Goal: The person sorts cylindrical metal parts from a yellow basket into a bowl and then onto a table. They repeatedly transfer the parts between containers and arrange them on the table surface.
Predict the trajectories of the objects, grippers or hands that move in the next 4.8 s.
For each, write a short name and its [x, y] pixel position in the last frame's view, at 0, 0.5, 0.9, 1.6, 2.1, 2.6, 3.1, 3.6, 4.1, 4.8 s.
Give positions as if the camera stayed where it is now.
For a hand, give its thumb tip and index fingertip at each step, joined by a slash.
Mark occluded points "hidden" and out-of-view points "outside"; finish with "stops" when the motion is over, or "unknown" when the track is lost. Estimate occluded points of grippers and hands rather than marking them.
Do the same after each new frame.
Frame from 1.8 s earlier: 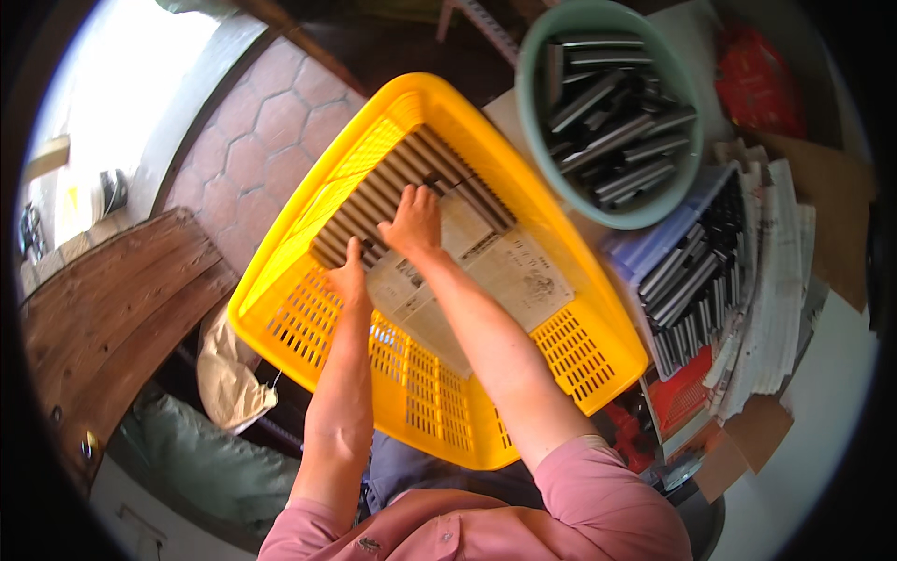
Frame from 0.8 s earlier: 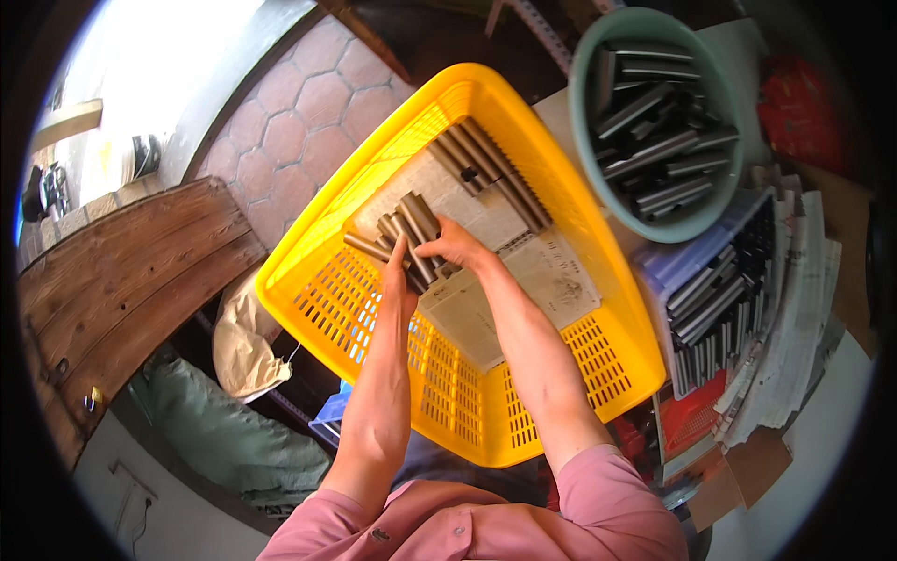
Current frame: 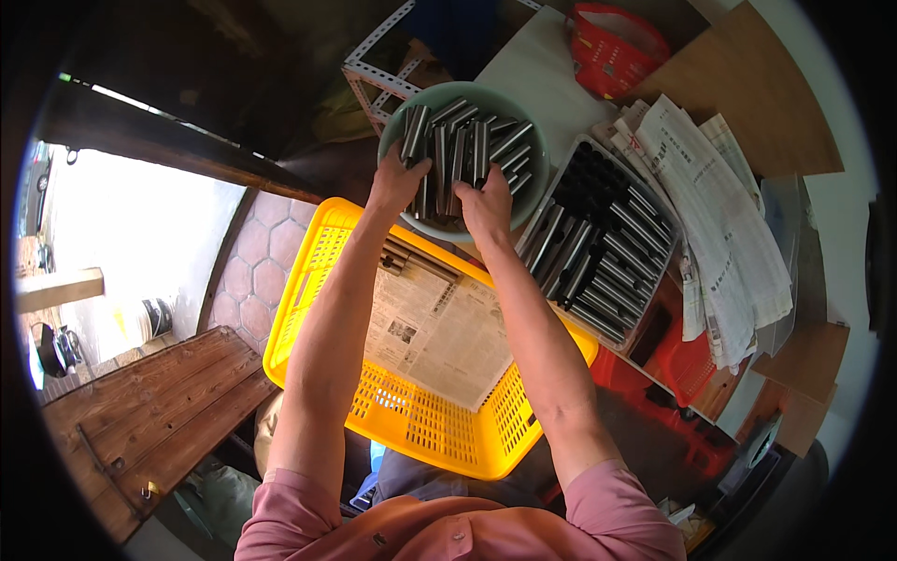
large bunch of metal tubes: [446, 157] [457, 164] [453, 176] hidden hidden hidden hidden hidden hidden hidden
small bunch of metal tubes: [413, 261] [413, 261] [413, 261] [413, 261] [404, 255] [393, 254] [380, 266] [395, 308] [461, 284] [458, 251]
a few metal tubes: hidden hidden hidden hidden hidden hidden hidden hidden [567, 245] [629, 202]
left hand: [429, 164]/[406, 139] [434, 165]/[417, 129] [443, 130]/[436, 109] [358, 194]/[361, 202] [396, 243]/[381, 263] [388, 260]/[385, 268] [379, 260]/[384, 260] [398, 309]/[395, 304] [482, 298]/[472, 282] [489, 263]/[471, 253]
right hand: [461, 181]/[475, 173] [504, 129]/[509, 108] [516, 136]/[522, 119] [453, 274]/[451, 265] [446, 289]/[448, 277] [425, 277]/[427, 266] [404, 278]/[404, 254] [416, 327]/[416, 305] [580, 282]/[583, 252] [614, 195]/[622, 175]

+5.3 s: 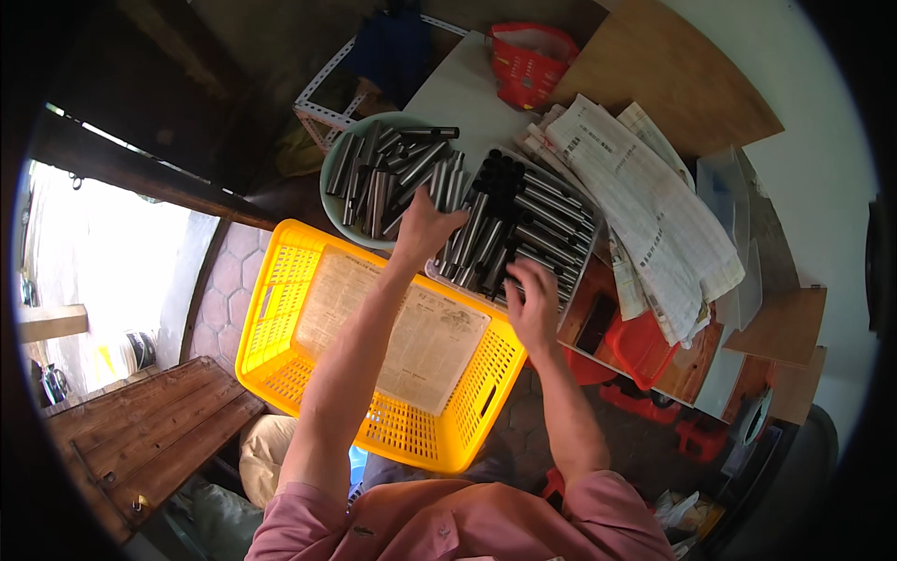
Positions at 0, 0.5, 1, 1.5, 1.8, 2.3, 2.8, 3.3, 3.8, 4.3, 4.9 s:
yellow plastic basket lined with newspaper: [384, 345] [384, 345] [384, 345] [379, 342] [378, 320] [376, 383] [388, 405] [462, 450] [482, 473] [521, 500] [549, 539]
small bunch of metal tubes: [446, 188] [395, 145] hidden hidden hidden hidden hidden hidden hidden hidden hidden
left hand: [460, 215]/[433, 194] [391, 155]/[400, 129] [382, 161]/[400, 135] [343, 422]/[321, 422] [389, 425]/[384, 410] [410, 486]/[399, 471] [434, 536]/[417, 523] [490, 535]/[460, 534] [537, 542]/[511, 547] [575, 527]/[549, 538] outside
right hand: [511, 281]/[514, 267] [526, 378]/[528, 366] [526, 384]/[530, 369] [480, 404]/[481, 389] [476, 391]/[476, 385] [494, 433]/[488, 427] [546, 478]/[537, 465] [590, 483]/[588, 477] [616, 468]/[613, 459] [645, 466]/[633, 464] [666, 514]/[655, 502]

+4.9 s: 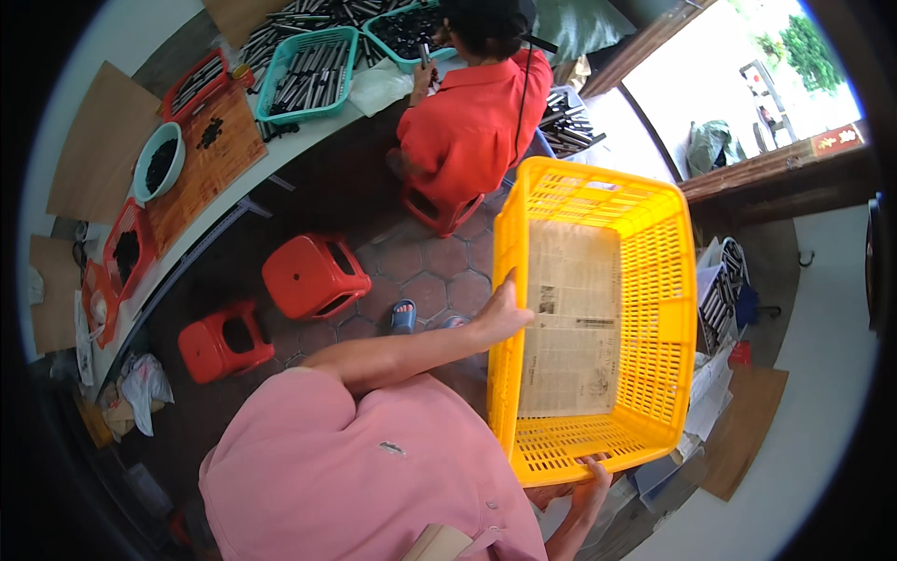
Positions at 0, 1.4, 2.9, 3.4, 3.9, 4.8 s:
yellow plastic basket lined with newspaper: [591, 320] [255, 444] [152, 384] [138, 394] [155, 376] [155, 376]
left hand: [533, 310]/[527, 270] [279, 487]/[272, 469] [195, 419]/[194, 415] [189, 428]/[196, 421] [223, 421]/[226, 419] [247, 363]/[250, 352]
right hand: [594, 461]/[600, 445] [396, 465]/[395, 433] [202, 349]/[203, 344] [274, 376]/[279, 362] [373, 408]/[375, 397] [349, 467]/[350, 464]

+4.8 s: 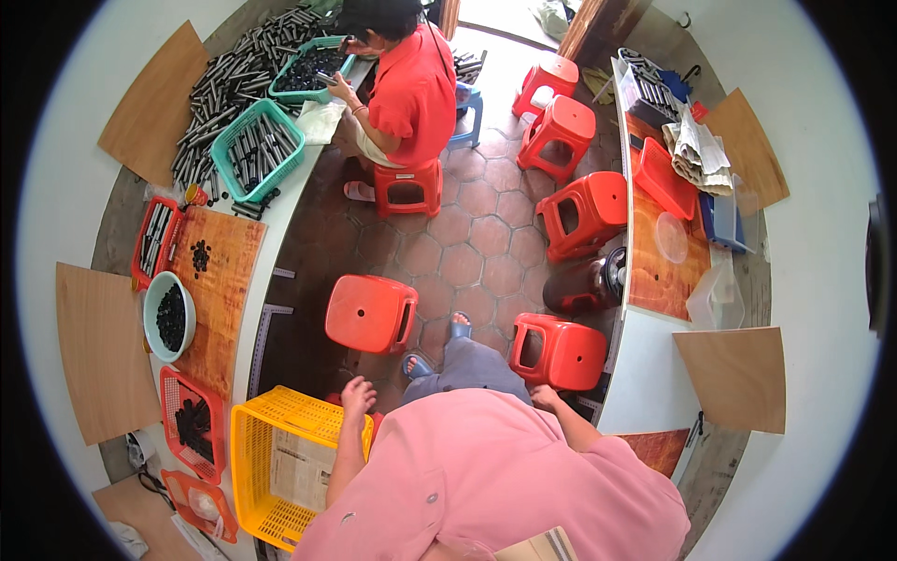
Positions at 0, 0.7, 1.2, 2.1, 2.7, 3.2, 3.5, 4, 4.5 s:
left hand: [361, 384]/[357, 378] [372, 358]/[370, 353] [451, 200]/[448, 198] [488, 107]/[486, 107] [500, 81]/[495, 84] [489, 65]/[484, 70] [508, 57]/[504, 60] [485, 64]/[479, 66] [493, 65]/[488, 68]
right hand: [522, 398]/[520, 396] [532, 313]/[529, 312] [559, 287]/[558, 286] [550, 199]/[551, 204] [607, 153]/[619, 168] [607, 146]/[620, 157] stops

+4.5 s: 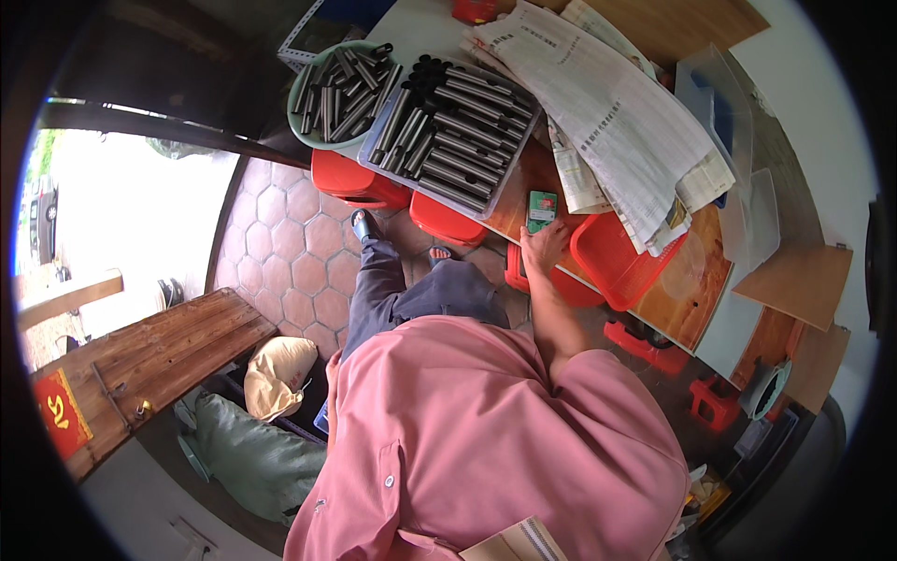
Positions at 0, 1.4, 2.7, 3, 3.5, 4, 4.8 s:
left hand: [344, 349]/[342, 344] [308, 324]/[308, 319] [290, 237]/[295, 233] [315, 242]/[317, 240] [379, 243]/[375, 244] [527, 303]/[525, 303] [660, 360]/[658, 362]
right hand: [525, 226]/[560, 219] [526, 231]/[564, 222] [461, 342]/[479, 342] [458, 336]/[469, 337] [472, 364]/[477, 363] [513, 418]/[510, 418] [541, 430]/[542, 432]

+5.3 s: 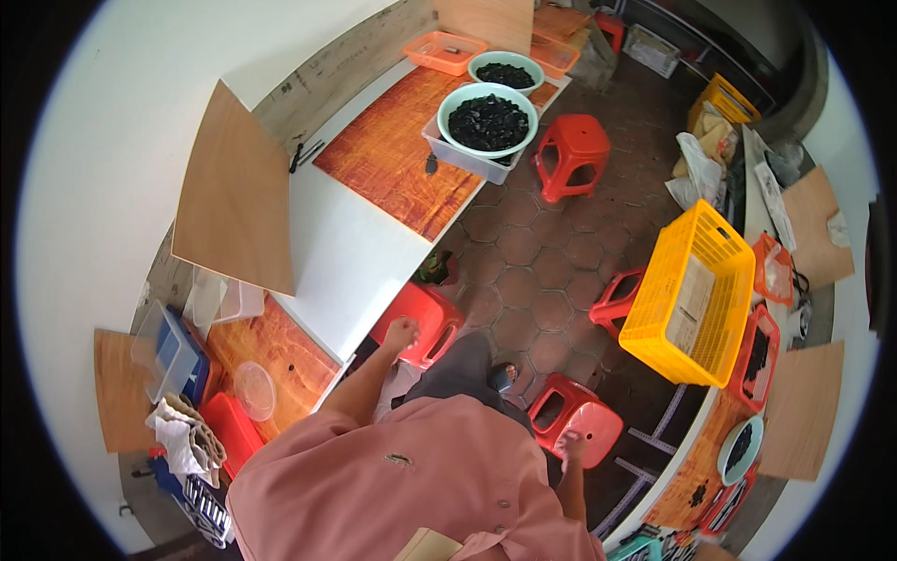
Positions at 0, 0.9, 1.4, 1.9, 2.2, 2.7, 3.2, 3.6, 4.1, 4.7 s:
clear tub topped with a bowl of black caps: [484, 129] [484, 129] [484, 129] [484, 119] [468, 105] [448, 93] stops
left hand: [414, 327]/[417, 327] [426, 190]/[420, 183] [460, 195]/[457, 203] [505, 201]/[501, 200] [477, 179]/[472, 180] [467, 139]/[468, 134] [502, 244]/[500, 244] [491, 268]/[488, 268] [625, 374]/[622, 373] [635, 394]/[631, 392]
right hand: [563, 436]/[566, 431] [572, 389]/[571, 389] [578, 338]/[580, 336] [558, 378]/[560, 377] [523, 387]/[525, 390] [518, 368]/[520, 373] [470, 392]/[474, 393] [510, 440]/[510, 441] [462, 449]/[463, 448] [535, 511]/[537, 510]

